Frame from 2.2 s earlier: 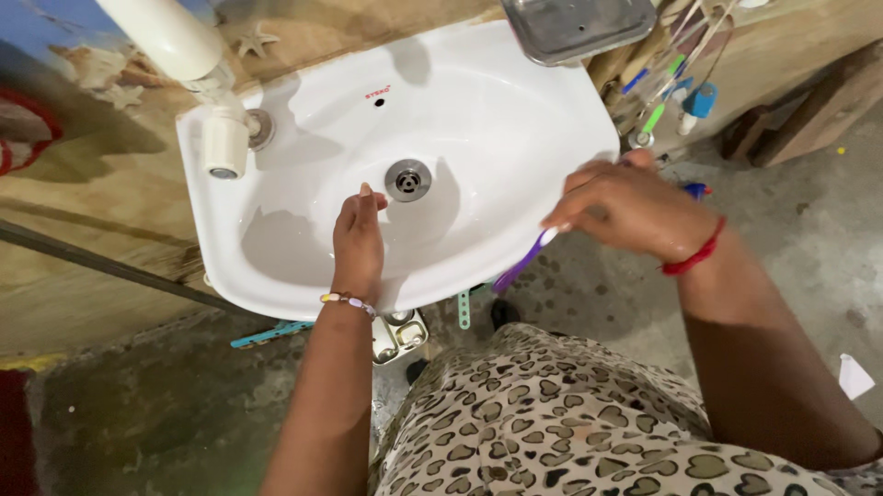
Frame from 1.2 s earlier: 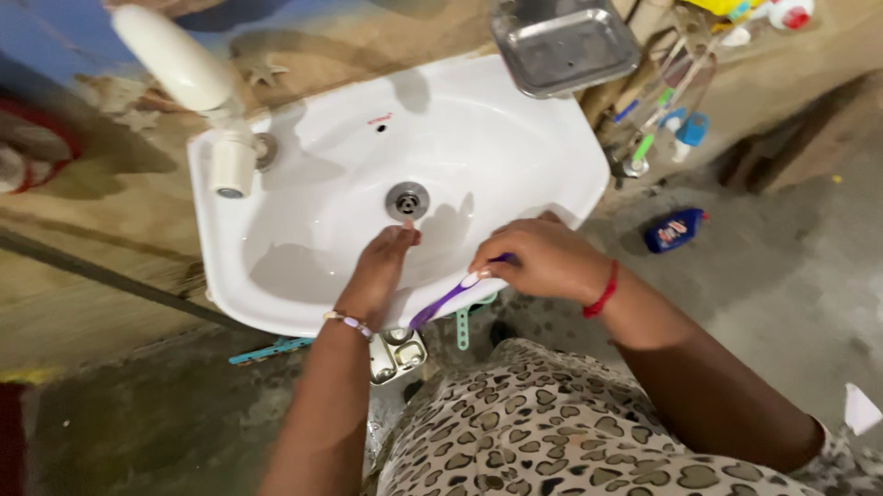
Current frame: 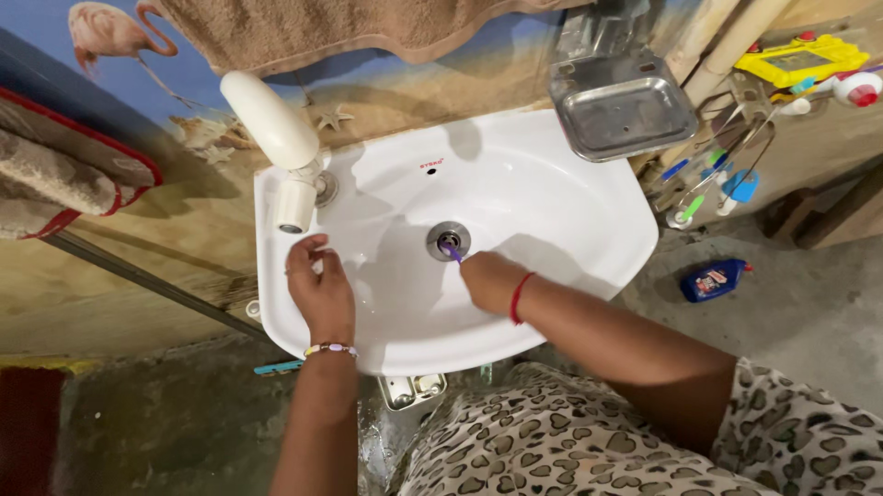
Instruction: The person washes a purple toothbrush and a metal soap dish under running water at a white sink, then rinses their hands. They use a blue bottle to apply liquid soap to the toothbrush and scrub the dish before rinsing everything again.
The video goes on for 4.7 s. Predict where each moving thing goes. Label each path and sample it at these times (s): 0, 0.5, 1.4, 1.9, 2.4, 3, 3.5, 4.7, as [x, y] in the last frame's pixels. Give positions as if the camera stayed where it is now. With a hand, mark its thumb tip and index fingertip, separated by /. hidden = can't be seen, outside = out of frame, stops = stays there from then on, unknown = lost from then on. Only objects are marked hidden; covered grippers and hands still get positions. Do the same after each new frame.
purple toothbrush: [454, 254] [440, 284] [314, 172] [340, 162] [413, 259] stops
white gooseneck faucet: [287, 149] [287, 149] [279, 123] [271, 103] [283, 109] stops
left hand: [331, 254]/[326, 242] [333, 246]/[278, 220] [330, 198]/[319, 208] [337, 195]/[318, 196] [368, 197]/[372, 182] [392, 194]/[410, 184] [343, 226]/[387, 207] [448, 211]/[492, 200]
right hand: [482, 285]/[481, 287] [475, 285]/[464, 285] [385, 220]/[342, 188] [410, 201]/[374, 173] [414, 170]/[402, 190] [410, 192]/[396, 189] [355, 217]/[357, 226] [282, 214]/[314, 207]

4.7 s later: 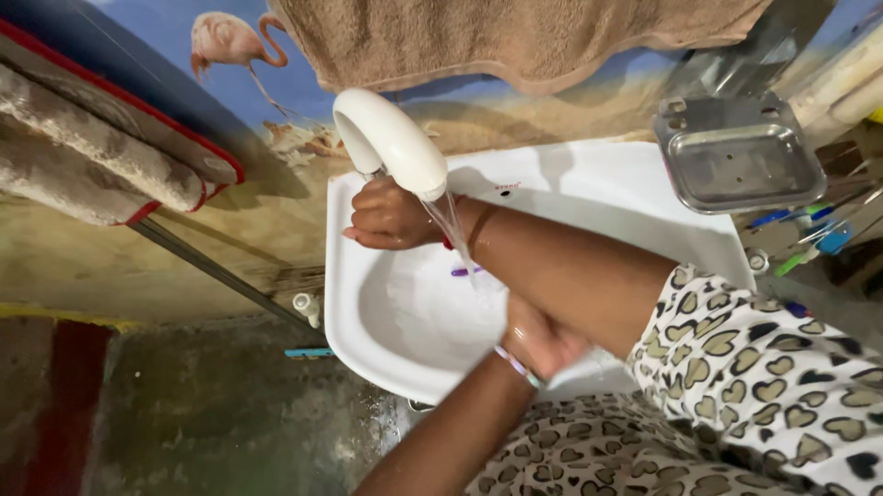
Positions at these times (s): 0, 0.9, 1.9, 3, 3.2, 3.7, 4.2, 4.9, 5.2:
white gooseneck faucet: [384, 149] [384, 149] [385, 132] [366, 125] [359, 129] [377, 147] stops
left hand: [512, 242]/[561, 236] [470, 236]/[484, 249] [387, 133]/[347, 89] [395, 144]/[376, 138] [385, 164]/[360, 156] [405, 259]/[365, 184] [422, 252]/[371, 189] [466, 305]/[478, 271] [446, 259]/[441, 265]
right hand: [349, 235]/[380, 230] [469, 226]/[467, 242] [385, 147]/[381, 76] [476, 135]/[451, 158] [471, 174]/[462, 184] [404, 205]/[388, 183] [440, 243]/[422, 185] [497, 241]/[495, 246] [508, 228]/[505, 228]

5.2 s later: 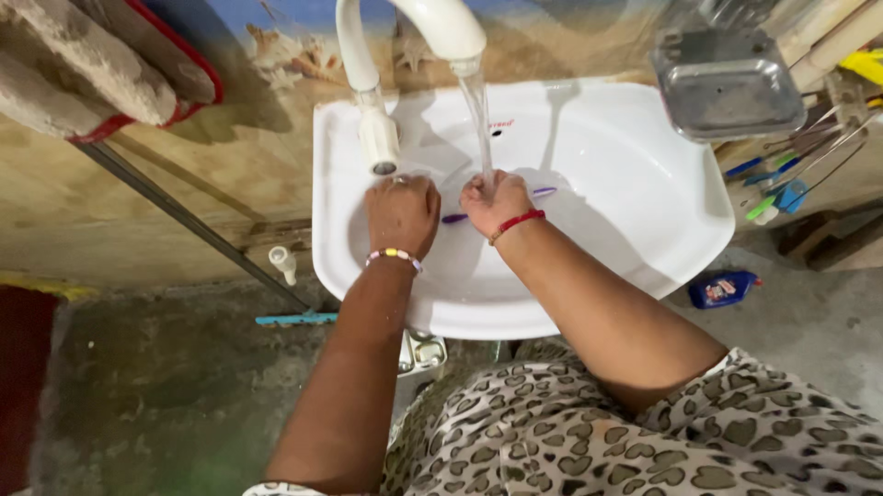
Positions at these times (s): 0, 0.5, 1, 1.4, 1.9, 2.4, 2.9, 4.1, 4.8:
purple toothbrush: [461, 216] [461, 216] [492, 147] [502, 67] outside [480, 31] [537, 39] [489, 52] [506, 68]
white gooseneck faucet: [370, 66] [370, 66] [360, 49] [368, 51] [360, 47] [362, 45] [360, 54] stops
left hand: [432, 191]/[426, 198] [433, 198]/[427, 201] [377, 155]/[344, 108] [383, 149]/[356, 127] [372, 145]/[351, 133] [367, 146]/[341, 129] [460, 196]/[468, 200] [462, 210]/[471, 212] [459, 213]/[467, 211]
right hand: [494, 173]/[491, 171] [457, 78]/[463, 28] [526, 174]/[513, 164] [529, 109]/[530, 105] [532, 30]/[528, 30] [484, 65]/[486, 62] [535, 67]/[538, 71] [460, 66]/[467, 60] [485, 92]/[512, 93]

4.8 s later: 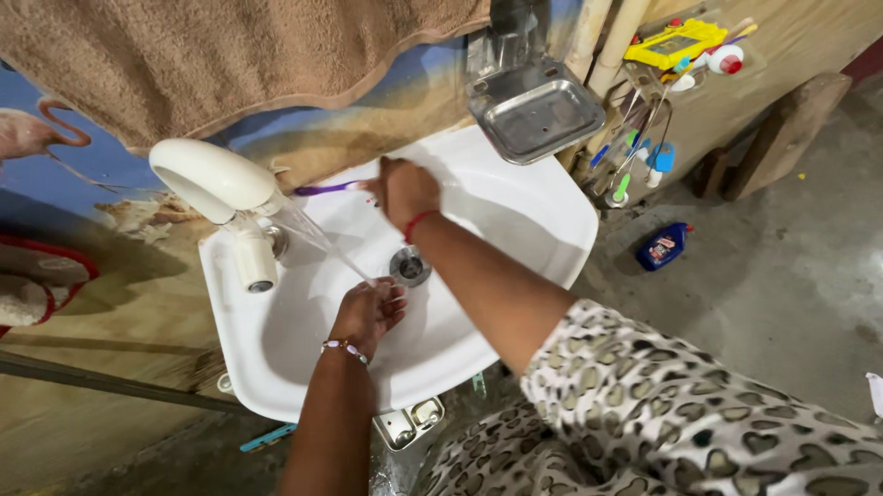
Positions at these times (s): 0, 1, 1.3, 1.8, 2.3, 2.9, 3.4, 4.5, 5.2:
purple toothbrush: [338, 187] [423, 169] [453, 150] [461, 136] [409, 184] [322, 181] [297, 203] [351, 144] [377, 159]
left hand: [384, 287]/[392, 282] [385, 283]/[391, 276] [368, 283]/[378, 277] [373, 283]/[382, 278] [377, 283]/[388, 279] [376, 288]/[386, 282] [372, 288]/[383, 284] [369, 283]/[383, 282] [368, 277]/[386, 276]
right hand: [360, 182]/[384, 173] [406, 217]/[409, 193] [411, 197]/[443, 165] [395, 181]/[423, 156] [446, 201]/[429, 190] [355, 172]/[355, 163] [316, 205]/[310, 193] [397, 147]/[400, 144] [410, 158]/[419, 155]

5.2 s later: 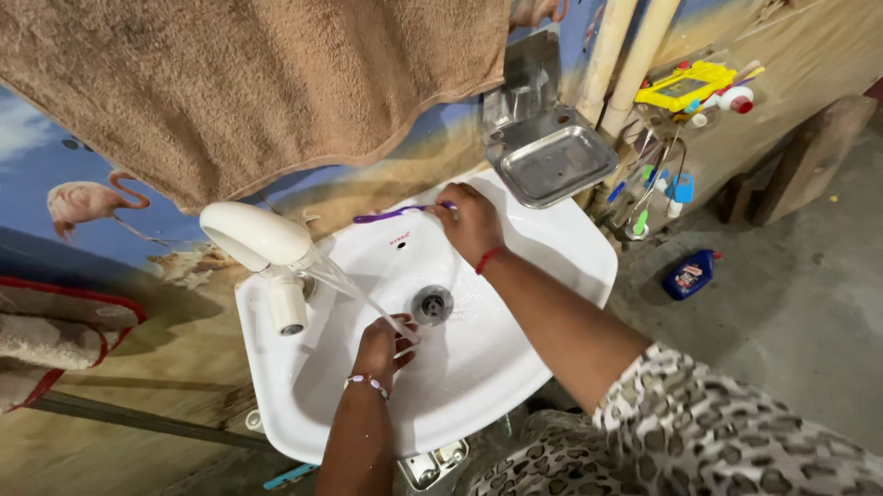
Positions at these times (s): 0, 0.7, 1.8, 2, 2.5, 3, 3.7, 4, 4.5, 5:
purple toothbrush: [400, 211] [426, 207] [442, 189] [473, 164] [331, 286] [353, 288] [417, 303] [444, 318] stops
left hand: [392, 321]/[409, 319] [395, 322]/[410, 323] [414, 334]/[418, 339] [420, 338]/[421, 349] [415, 332]/[419, 352] [400, 342]/[406, 343] [397, 315]/[419, 315] [359, 311]/[380, 301] [208, 302]/[243, 248] [370, 328]/[369, 321]
right hand: [431, 208]/[440, 204] [457, 224]/[463, 222] [428, 196]/[418, 209] [439, 170]/[436, 176] [381, 315]/[346, 281] [363, 298]/[358, 289] [415, 324]/[411, 316] [378, 292]/[374, 306] [255, 164]/[251, 171] [385, 289]/[387, 300]

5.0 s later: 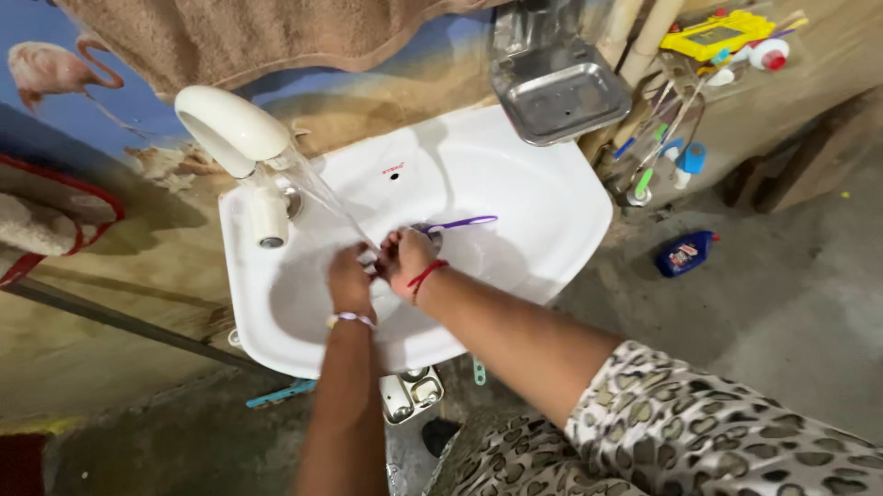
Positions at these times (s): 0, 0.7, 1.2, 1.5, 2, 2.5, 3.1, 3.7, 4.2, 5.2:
purple toothbrush: [458, 223] [431, 248] [373, 248] [374, 250] [380, 255] [378, 255] [389, 256] [641, 13] [602, 67] [589, 58]
left hand: [369, 257]/[370, 250] [397, 283]/[370, 255] [345, 243]/[371, 233] [348, 246]/[387, 229] [348, 236]/[394, 223] [343, 242]/[385, 226] [383, 250]/[396, 236] [408, 238]/[407, 254] [415, 240]/[416, 252] [351, 260]/[366, 265]
right hand: [389, 217]/[389, 228] [451, 273]/[426, 256] [367, 250]/[361, 261] [366, 254]/[376, 256] [368, 251]/[383, 261] [394, 258]/[375, 250] [391, 256]/[383, 253] outside [610, 36]/[618, 35] [373, 250]/[368, 263]

